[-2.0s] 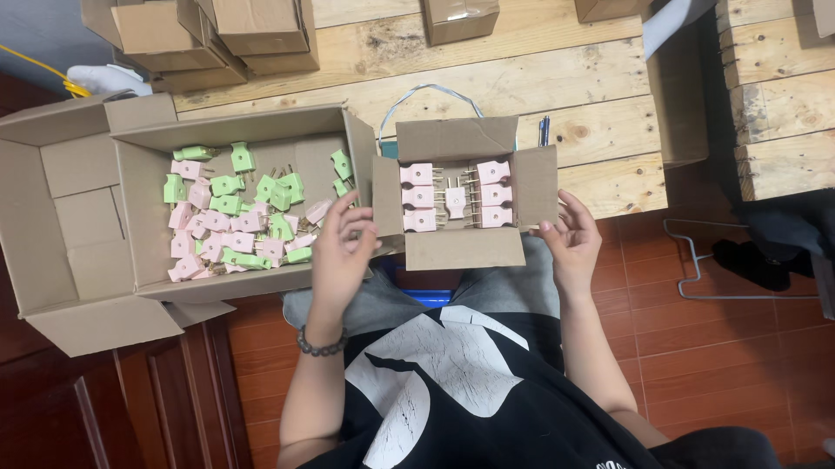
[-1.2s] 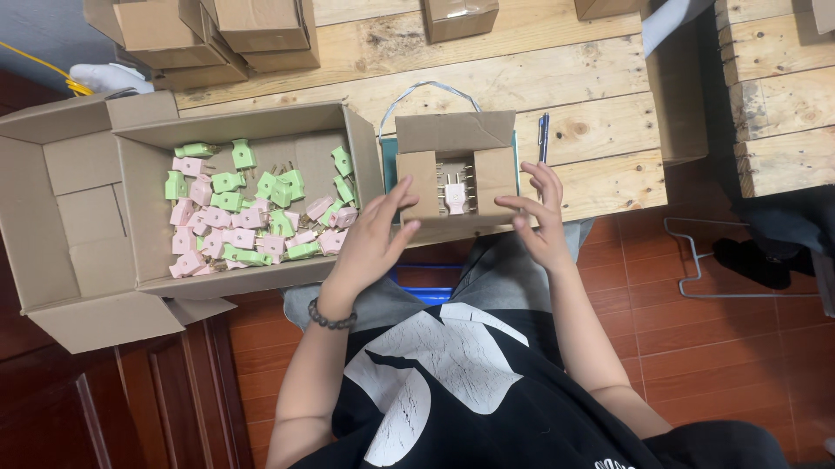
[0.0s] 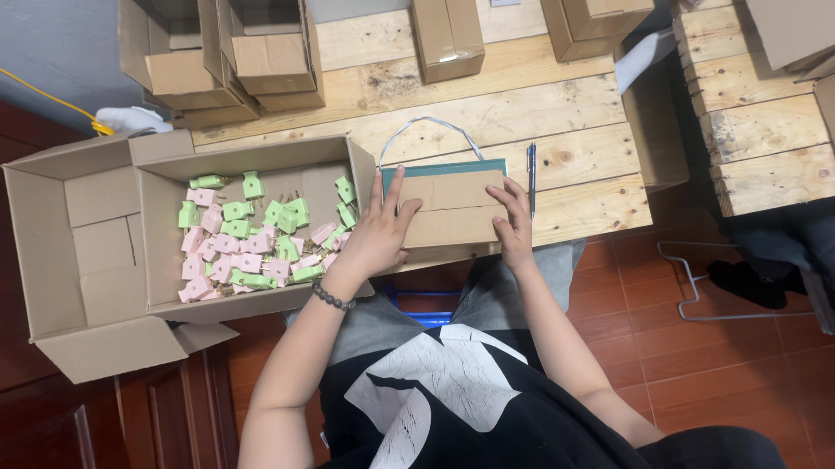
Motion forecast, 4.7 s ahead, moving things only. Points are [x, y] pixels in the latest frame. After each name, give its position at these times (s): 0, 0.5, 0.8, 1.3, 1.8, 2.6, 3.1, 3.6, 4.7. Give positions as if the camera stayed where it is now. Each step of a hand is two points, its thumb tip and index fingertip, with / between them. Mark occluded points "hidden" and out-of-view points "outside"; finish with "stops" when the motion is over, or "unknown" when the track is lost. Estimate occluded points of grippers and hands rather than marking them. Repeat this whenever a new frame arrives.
small cardboard box packed with pink plugs: [450, 208] [460, 222] [459, 259] outside outside stops
small empty open cardboard box: [270, 46] [270, 46] [270, 46] [270, 46] [270, 46] [270, 46] [270, 46] [268, 20] [161, 233]
blue pen: [531, 176] [531, 176] [531, 176] [531, 176] [531, 176] [531, 176] [531, 176] [531, 176] [536, 159]
left hand: [401, 257]/[415, 204] [423, 269]/[433, 225] [412, 313]/[422, 254] [370, 251]/[343, 205] [363, 236]/[364, 227] [360, 236]/[366, 230] [320, 195]/[306, 167] [272, 39]/[274, 14] [169, 321]/[154, 352]
right hand: [496, 216]/[490, 186] [523, 247]/[508, 200] [530, 244]/[516, 248] [494, 35]/[512, 36] [454, 20]/[459, 32] [492, 47]/[480, 71] [466, 216]/[488, 173] [467, 216]/[482, 183] [541, 174]/[542, 171]

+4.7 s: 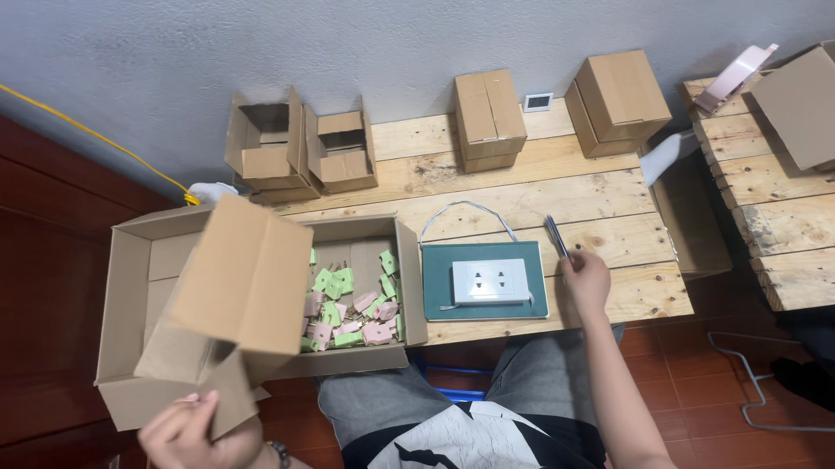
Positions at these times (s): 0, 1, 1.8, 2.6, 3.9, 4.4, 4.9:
small empty open cardboard box: [235, 293] [603, 263] [588, 257] [577, 270] [585, 268] [582, 266] [573, 278]
blue pen: [558, 242] [473, 240] stops
left hand: [226, 370]/[211, 397] [591, 303]/[613, 308] [572, 310]/[576, 277] [570, 315]/[554, 307] [499, 351]/[508, 332] [326, 290]/[319, 270] [341, 294]/[328, 276]
right hand: [564, 257]/[566, 253] [692, 309]/[647, 282] [591, 286]/[596, 262] [566, 320]/[579, 249] [553, 240]/[568, 219] [554, 239]/[568, 210] [614, 298]/[616, 291]

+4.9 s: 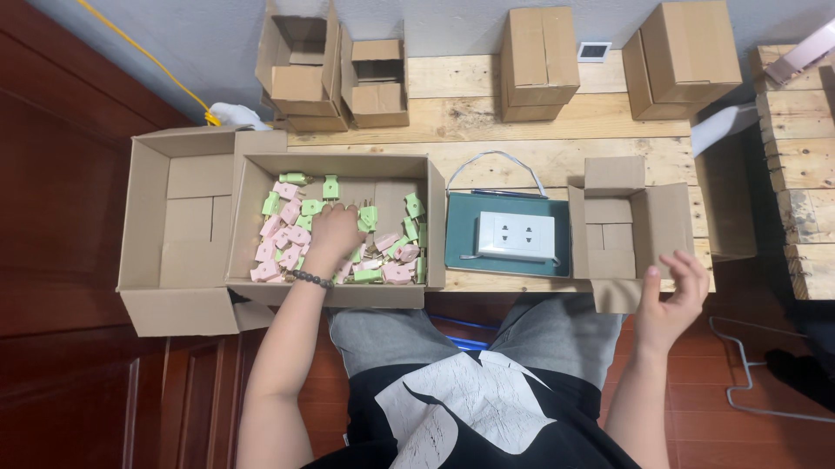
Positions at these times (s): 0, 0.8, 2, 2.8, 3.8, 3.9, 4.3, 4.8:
green two-pin plug: [350, 212] [513, 287] [539, 305] [539, 303] [537, 300] [533, 303] stops
left hand: [367, 233]/[355, 215] [520, 310]/[513, 274] [530, 320]/[523, 291] [528, 322]/[526, 288] [541, 326]/[541, 290] [540, 321]/[540, 281] [531, 326]/[527, 284] [524, 317]/[524, 288]
right hand: [656, 266]/[660, 258] [529, 317]/[539, 263] [551, 325]/[547, 286] [550, 323]/[555, 284] [519, 326]/[533, 297] [523, 320]/[538, 288] [544, 319]/[550, 289] [541, 312]/[549, 289]

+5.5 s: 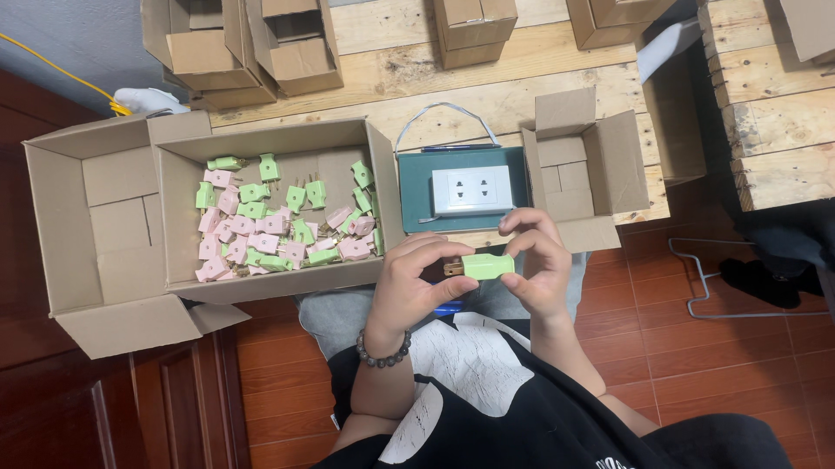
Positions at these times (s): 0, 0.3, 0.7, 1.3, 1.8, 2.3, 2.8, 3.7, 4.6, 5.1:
green two-pin plug: [487, 266] [488, 251] [486, 249] [491, 259] [495, 254] [489, 253] [493, 261] [501, 266] [490, 261] [488, 256]
left hand: [479, 285]/[470, 251] [478, 271]/[474, 235] [469, 254]/[474, 238] [492, 275]/[494, 245] [489, 276]/[476, 242] [469, 258]/[480, 245] [481, 274]/[486, 257] [498, 285]/[487, 256] [493, 282]/[491, 244] [486, 270]/[501, 233]
right hand: [500, 276]/[505, 258] [500, 261]/[507, 234] [498, 261]/[506, 244] [501, 239]/[485, 226] [515, 259]/[512, 233] [508, 263]/[511, 245] [514, 252]/[509, 237] [535, 269]/[524, 255] [504, 245]/[501, 240] [496, 255]/[505, 240]

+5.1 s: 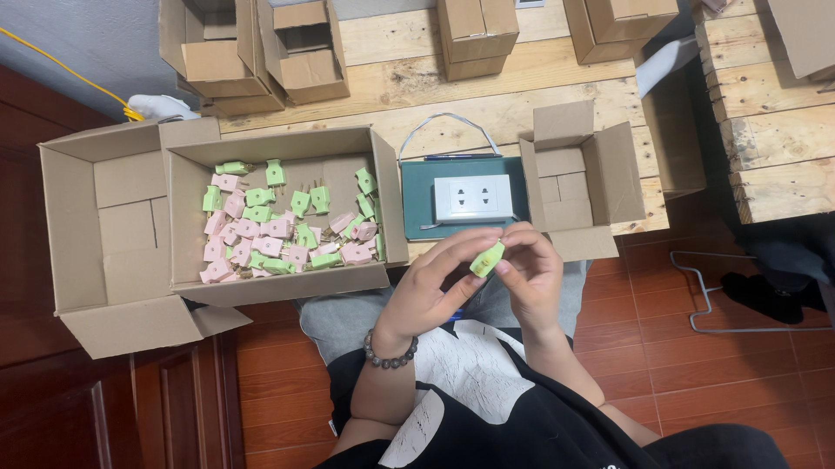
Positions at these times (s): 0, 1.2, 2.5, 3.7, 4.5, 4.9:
left hand: [484, 272]/[500, 236] [479, 264]/[483, 238] [460, 256]/[458, 232] [470, 274]/[467, 241] [472, 281]/[466, 249] [470, 271]/[468, 244]
right hand: [495, 259]/[504, 245] [495, 273]/[511, 241] [482, 277]/[501, 249] [494, 284]/[503, 249] stops

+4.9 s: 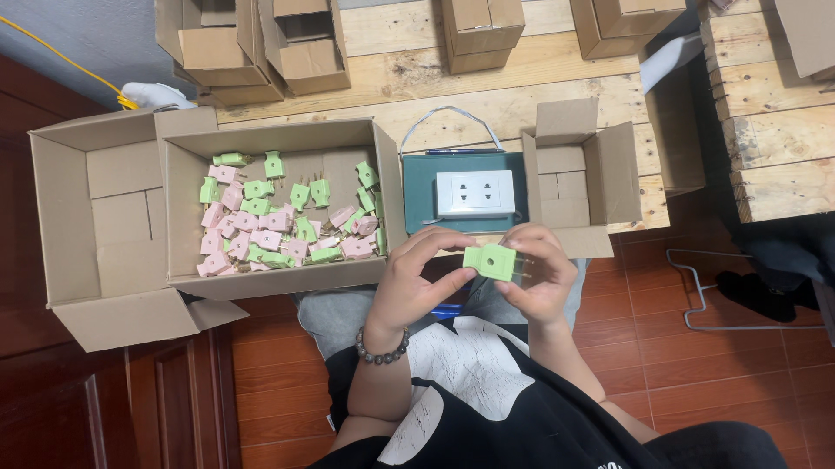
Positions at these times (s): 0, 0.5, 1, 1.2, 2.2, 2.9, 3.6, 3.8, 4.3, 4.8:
green two-pin plug: [491, 261] [490, 257] [491, 251] [485, 255] [489, 255] [491, 257] [502, 266] [504, 271] [501, 266] [503, 264]
left hand: [476, 267]/[474, 240] [475, 270]/[470, 242] [474, 266]/[471, 242] [468, 256]/[475, 231] [465, 258]/[469, 246] [481, 277]/[482, 251] [485, 281]/[483, 257] [492, 289]/[483, 273] [485, 267]/[494, 242] [482, 267]/[493, 235]
right hand: [494, 279]/[509, 244] [497, 275]/[505, 239] [499, 270]/[506, 236] [485, 275]/[503, 247] [498, 267]/[508, 251] [507, 256]/[499, 226] [526, 286]/[514, 246] [536, 289]/[514, 251] [487, 295]/[510, 256] [487, 288]/[526, 256]

